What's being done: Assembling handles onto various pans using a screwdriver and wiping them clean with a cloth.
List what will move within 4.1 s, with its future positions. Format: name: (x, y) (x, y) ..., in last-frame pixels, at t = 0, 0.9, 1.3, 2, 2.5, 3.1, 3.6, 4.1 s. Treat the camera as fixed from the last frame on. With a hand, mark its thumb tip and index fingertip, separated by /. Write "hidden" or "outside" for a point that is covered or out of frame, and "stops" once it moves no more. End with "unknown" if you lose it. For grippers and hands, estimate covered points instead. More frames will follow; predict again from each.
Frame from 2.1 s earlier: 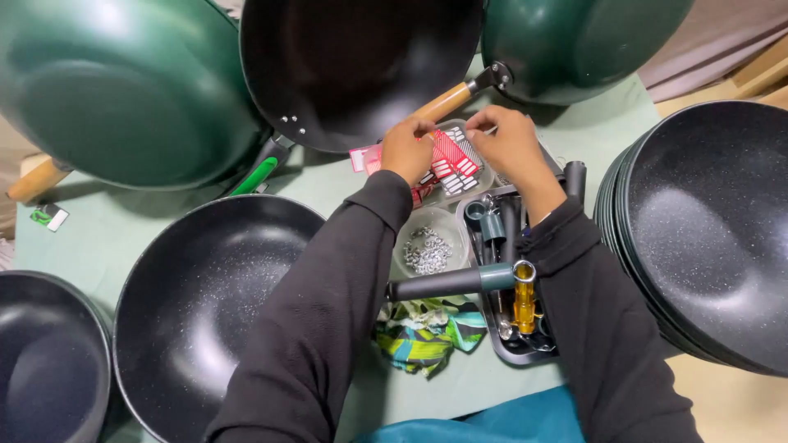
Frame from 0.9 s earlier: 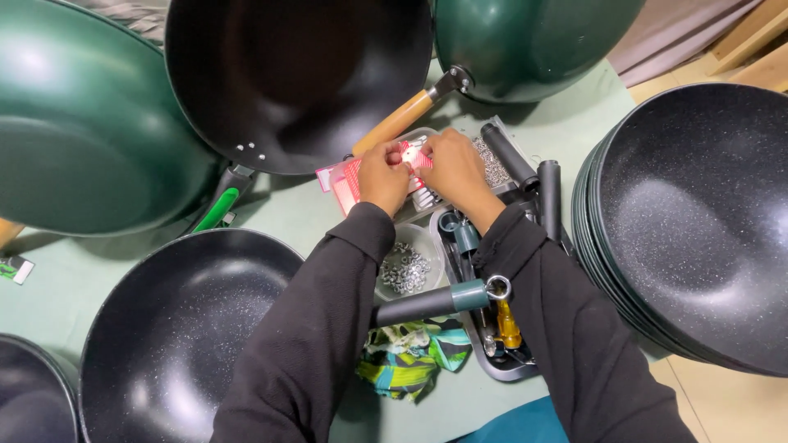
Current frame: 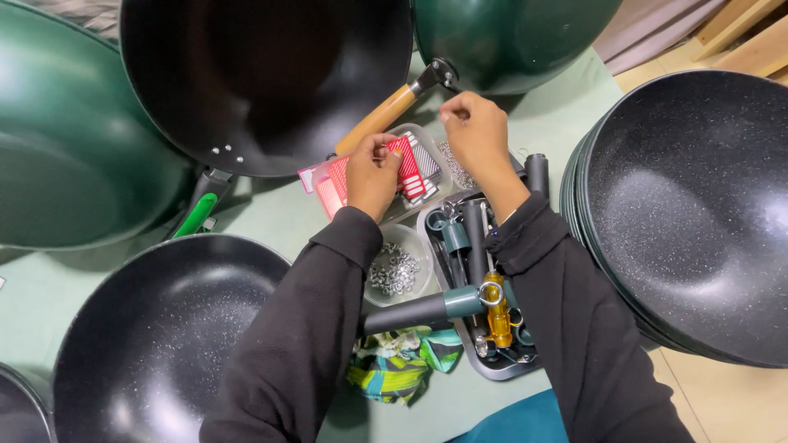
thin metal ball chain: hidden hidden hidden (444, 130) (424, 146) (320, 310) (312, 353) (305, 390)
left hand: (398, 153)/(395, 142) (406, 161)/(407, 146) (407, 161)/(409, 146) (413, 161)/(417, 146) (401, 176)/(412, 147) (311, 314)/(304, 290) (300, 396)/(303, 383) (301, 404)/(304, 393)
right hand: (447, 117)/(443, 113) (452, 150)/(453, 151) (455, 149)/(451, 156) (445, 117)/(444, 115) (444, 124)/(440, 117) (333, 292)/(330, 289) (298, 382)/(299, 381) (316, 385)/(305, 378)

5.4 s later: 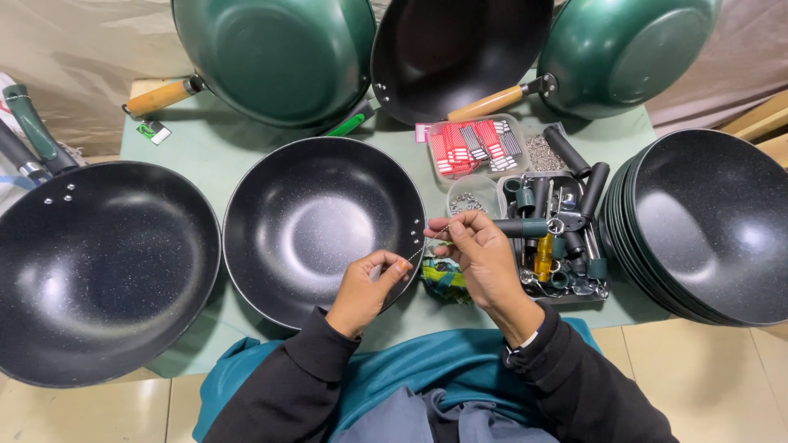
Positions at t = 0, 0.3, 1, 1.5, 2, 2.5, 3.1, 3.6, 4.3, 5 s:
red striped tag with white back: hidden hidden (389, 290) (402, 293) (403, 286) (420, 263) (405, 281) (394, 273) (396, 276) (386, 269)
thin metal ball chain: (420, 250) (418, 250) (412, 270) hidden hidden hidden hidden (410, 261) stops
left hand: (407, 263)/(409, 268) (399, 257)/(405, 270) (393, 275)/(399, 244) (409, 272)/(404, 256) (411, 268)/(405, 258) (420, 292)/(419, 264) (403, 267)/(410, 268) (411, 274)/(404, 252) (415, 277)/(406, 258) (404, 266)/(394, 253)
right hand: (454, 219)/(451, 220) (454, 220)/(454, 222) (415, 263)/(414, 256) (419, 258)/(417, 258) (417, 256)/(412, 259) (434, 234)/(433, 241) (415, 256)/(412, 257) (416, 247)/(409, 245) (432, 236)/(427, 229) (434, 253)/(418, 248)

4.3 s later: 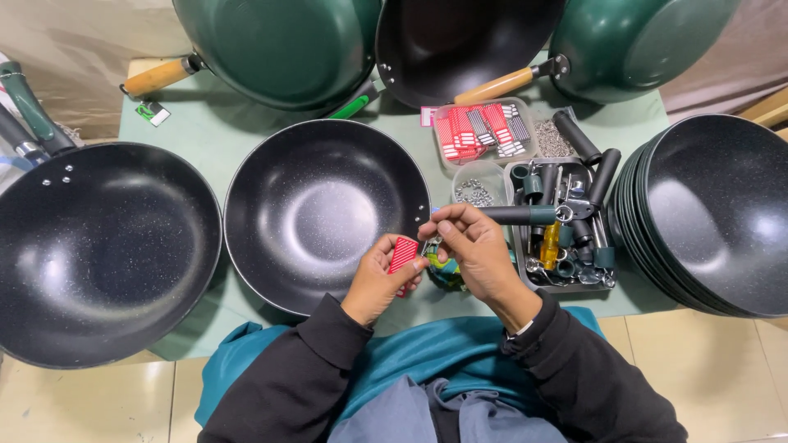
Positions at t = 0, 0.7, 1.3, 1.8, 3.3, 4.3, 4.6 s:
red striped tag with white back: (403, 262) (392, 254) (397, 262) (405, 276) (405, 278) (403, 275) (401, 265)
left hand: (421, 263)/(413, 244) (411, 252)/(401, 238) (404, 251)/(405, 243) (411, 262)/(414, 259) stops
right hand: (441, 222)/(435, 214) (442, 239)/(425, 234) (431, 248)/(428, 250) (425, 247)/(423, 250) (424, 246)/(424, 247) (419, 254)/(420, 255) (421, 247)/(417, 250)

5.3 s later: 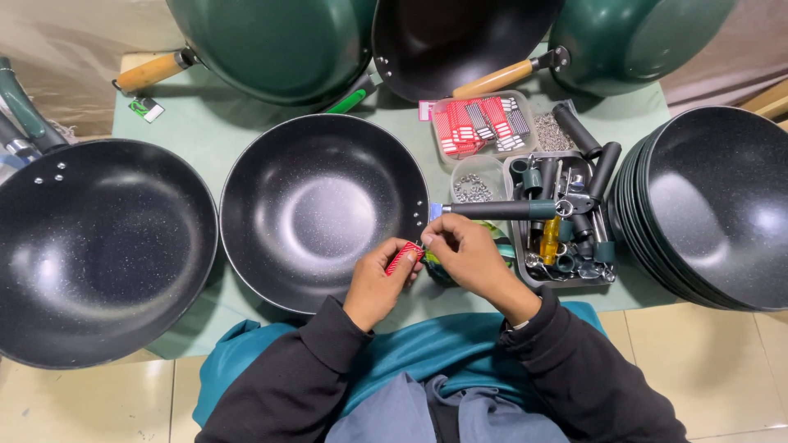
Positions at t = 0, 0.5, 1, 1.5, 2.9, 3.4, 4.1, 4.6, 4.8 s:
red striped tag with white back: (404, 258) (405, 258) (409, 254) (409, 256) (430, 282) hidden hidden (426, 275) (425, 282)

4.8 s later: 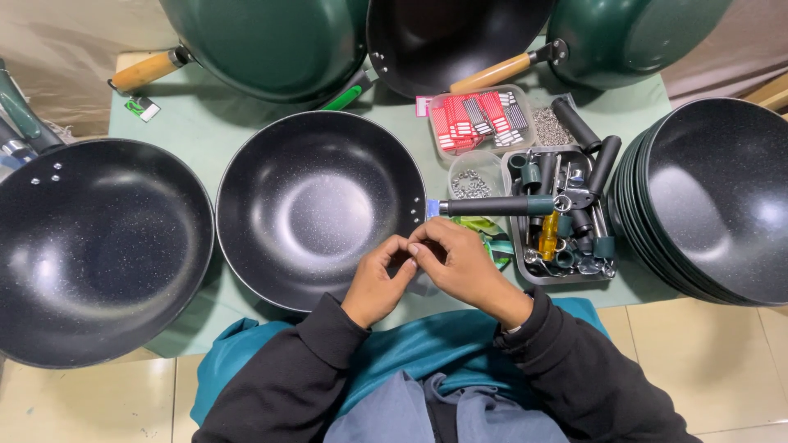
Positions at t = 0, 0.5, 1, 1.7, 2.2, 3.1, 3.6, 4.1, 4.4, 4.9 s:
red striped tag with white back: (422, 283) (422, 289) (425, 288) (428, 290) (425, 282) (421, 277) (432, 268) (440, 261) (462, 266) (507, 247)
thin metal ball chain: hidden hidden hidden hidden (423, 238) (418, 241) (427, 237) (442, 243) (462, 242) (503, 236)
left hand: (416, 260)/(420, 258) (421, 263)/(424, 262) (423, 265)/(428, 257) (422, 266)/(428, 264) (422, 257)/(424, 257) (421, 255)/(426, 254) (421, 254)/(425, 253) (436, 254)/(441, 253) (449, 251)/(455, 248) (495, 229)/(500, 225)
right hand: (411, 247)/(411, 249) (412, 248)/(409, 249) (413, 249)/(409, 252) (417, 243)/(413, 244) (431, 226)/(424, 221) (421, 237)/(417, 236) (429, 232)/(423, 213) (447, 229)/(440, 216) (470, 231)/(465, 219) (510, 238)/(508, 224)

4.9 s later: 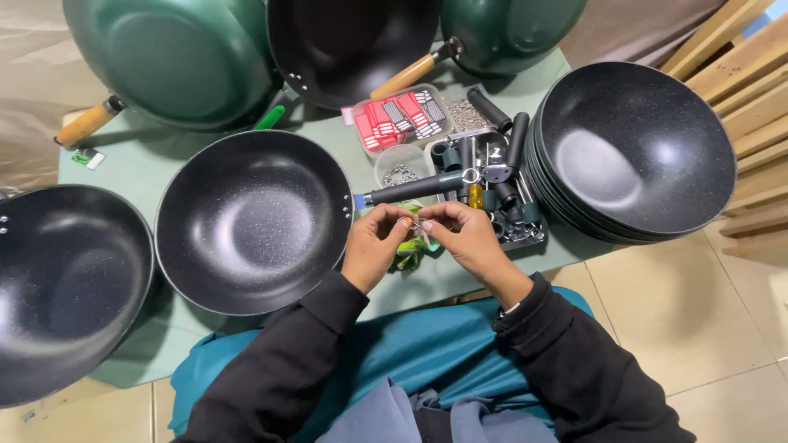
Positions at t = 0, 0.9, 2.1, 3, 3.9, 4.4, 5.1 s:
red striped tag with white back: (424, 236) hidden (480, 212) (471, 213) (471, 211) hidden hidden
thin metal ball chain: (417, 226) (465, 208) (470, 191) (476, 183) (475, 188) (478, 181) (481, 173)
left hand: (408, 221)/(412, 217) (461, 200)/(466, 199) (457, 190)/(465, 189) (472, 184)/(466, 183) (464, 175)/(459, 178) (468, 165)/(465, 170) (464, 175)/(476, 170)
right hand: (424, 228)/(422, 215) (468, 215)/(468, 205) (481, 190)/(478, 190) (476, 191)/(469, 190) (483, 194)/(478, 187) (484, 185)/(483, 177) (490, 179)/(487, 171)

